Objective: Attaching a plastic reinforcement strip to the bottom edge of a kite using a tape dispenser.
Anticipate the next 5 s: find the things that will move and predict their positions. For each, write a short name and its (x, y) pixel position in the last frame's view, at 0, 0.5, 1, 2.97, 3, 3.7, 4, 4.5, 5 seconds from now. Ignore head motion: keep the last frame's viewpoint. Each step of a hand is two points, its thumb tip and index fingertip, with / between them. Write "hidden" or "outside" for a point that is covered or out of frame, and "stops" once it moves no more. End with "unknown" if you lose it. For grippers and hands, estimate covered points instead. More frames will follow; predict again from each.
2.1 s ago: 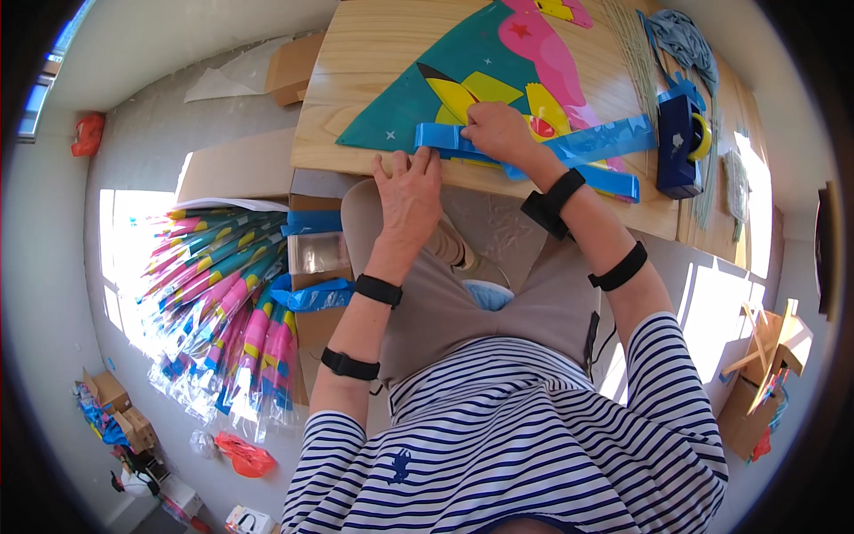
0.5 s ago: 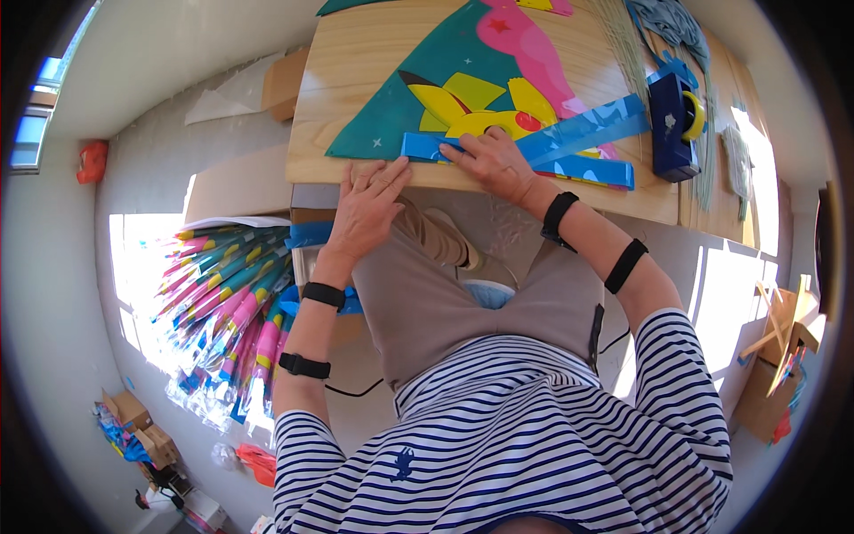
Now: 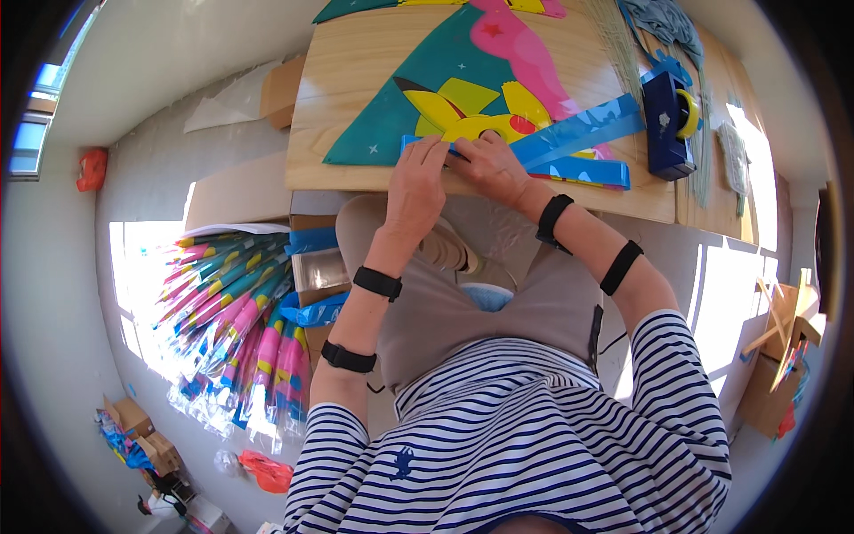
long blue plastic strip: (520, 154) (525, 157) (520, 157) (554, 159) (554, 158) (545, 159) (533, 158) (526, 159) (512, 159)
left hand: (439, 164)/(446, 146) (428, 164)/(436, 148) (428, 164)/(435, 150) (422, 162)/(429, 149) (422, 162)/(429, 149) (467, 156)/(437, 150) (482, 156)/(436, 145) stops
right hand: (461, 167)/(441, 156) (466, 162)/(450, 139) (578, 164)/(583, 152) (642, 181)/(645, 172) (642, 179)/(645, 171) (646, 177)/(655, 182) (647, 174)/(657, 185) (600, 156)/(600, 170) (517, 121)/(521, 141)

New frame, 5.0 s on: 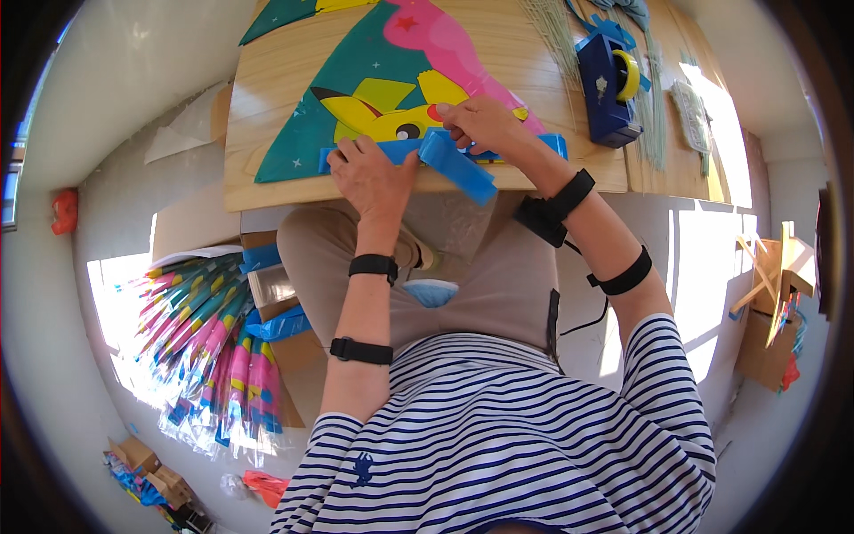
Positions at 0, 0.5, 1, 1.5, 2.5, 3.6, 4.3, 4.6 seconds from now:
left hand: (411, 155)/(366, 147) (419, 153)/(367, 149) (420, 152)/(367, 149) (418, 154)/(366, 149) (419, 152)/(367, 148) (463, 174)/(452, 184) (408, 173)/(397, 163) (472, 181)/(470, 155)
right hand: (436, 110)/(445, 130) (496, 129)/(497, 126) (488, 148)/(480, 133) (485, 142)/(486, 137) (484, 158)/(482, 153) stops

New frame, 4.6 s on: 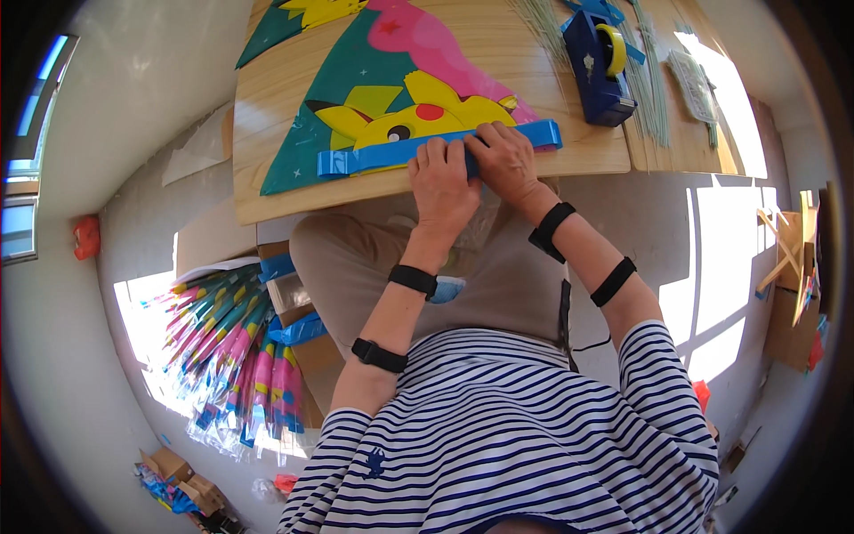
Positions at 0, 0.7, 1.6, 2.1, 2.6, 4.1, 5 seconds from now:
left hand: (469, 175)/(463, 150) (348, 157)/(354, 148) (409, 132)/(411, 132) (356, 172)/(347, 176) (438, 156)/(433, 136) (347, 208)/(337, 207) (332, 179)/(310, 171)

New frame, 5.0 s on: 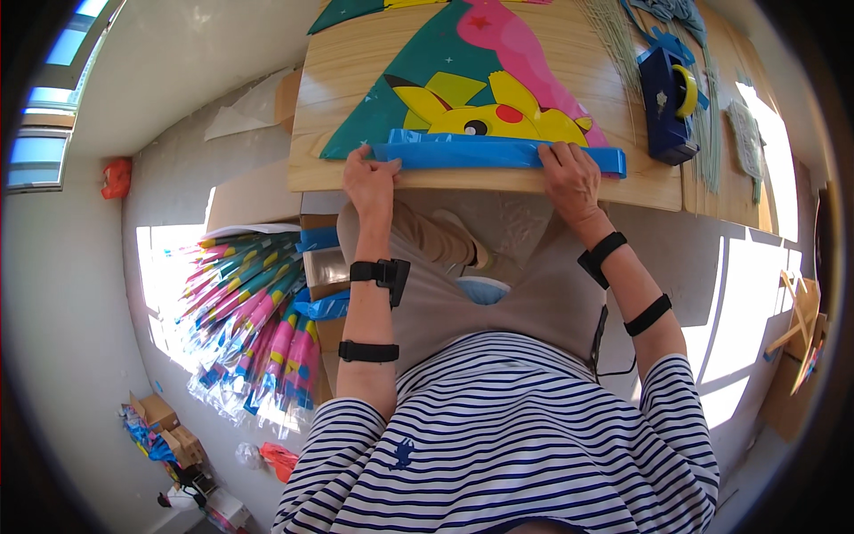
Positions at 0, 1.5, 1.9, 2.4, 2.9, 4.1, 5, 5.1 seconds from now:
long blue plastic strip: (491, 154) (499, 151) (498, 150) (500, 150) (500, 150) (503, 149) stops
left hand: (396, 162)/(373, 150) (395, 146)/(388, 137) (396, 146)/(388, 138) (396, 145)/(389, 135) (393, 144)/(387, 138) (436, 160)/(420, 145) stops
right hand: (550, 163)/(545, 148) (550, 161)/(546, 146) (549, 161)/(546, 146) (549, 163)/(546, 146) (549, 164)/(547, 147) (551, 155)/(555, 143) (545, 137)/(547, 132) (542, 138)/(546, 135)

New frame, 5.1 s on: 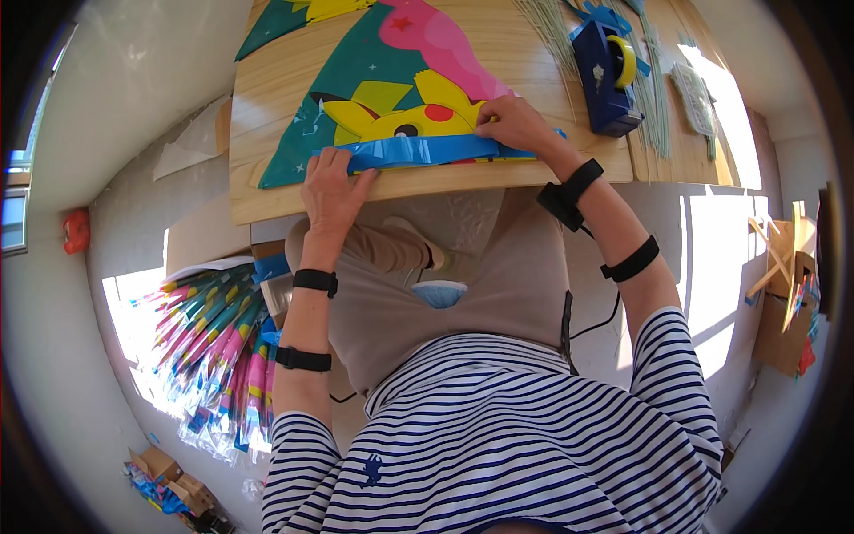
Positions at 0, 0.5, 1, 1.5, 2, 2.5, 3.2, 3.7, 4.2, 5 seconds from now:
long blue plastic strip: (444, 150) (444, 145) (445, 148) (443, 148) (447, 149) (437, 149) (432, 143) (561, 128) stops
left hand: (370, 173)/(351, 157) (372, 172)/(352, 155) (372, 172)/(351, 158) (375, 160)/(352, 154) (366, 166)/(350, 155) (353, 173)/(347, 158) (334, 164)/(336, 157) (339, 145)/(335, 140) (341, 145)/(333, 141) (363, 146)/(357, 133)
right hand: (478, 131)/(482, 127) (481, 126)/(487, 120) (485, 137)/(495, 130) (478, 153)/(474, 147) (481, 163)/(476, 146) (481, 159)/(479, 147) (484, 151)/(482, 147) (478, 128)/(485, 121) (477, 125)/(483, 114) (484, 124)/(479, 119)

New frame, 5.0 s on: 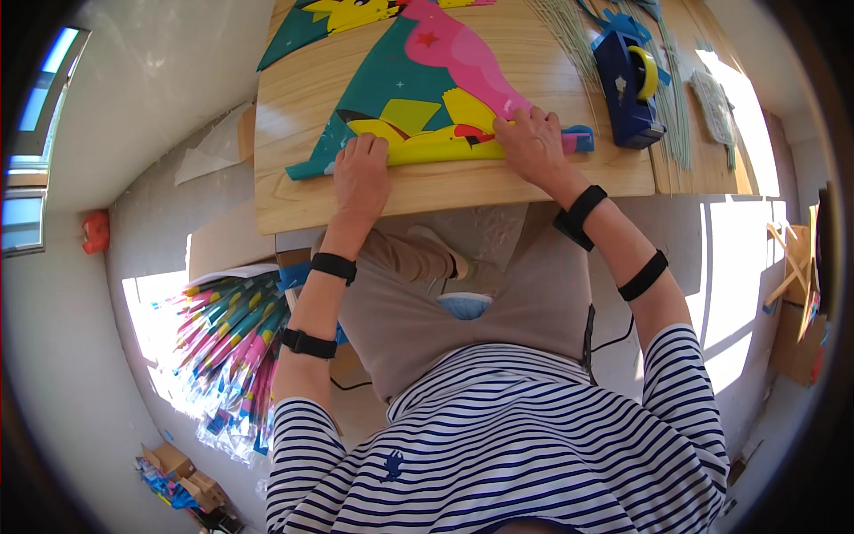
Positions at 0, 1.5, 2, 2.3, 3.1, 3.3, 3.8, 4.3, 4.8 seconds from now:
left hand: (389, 159)/(383, 146) (416, 200)/(401, 152) (326, 164)/(324, 156) (326, 165)/(324, 159) (325, 159)/(323, 152) (389, 183)/(376, 147) (363, 194)/(334, 154) (405, 194)/(380, 151) (450, 215)/(432, 165)
right hand: (509, 137)/(504, 131) (473, 194)/(478, 139) unknown

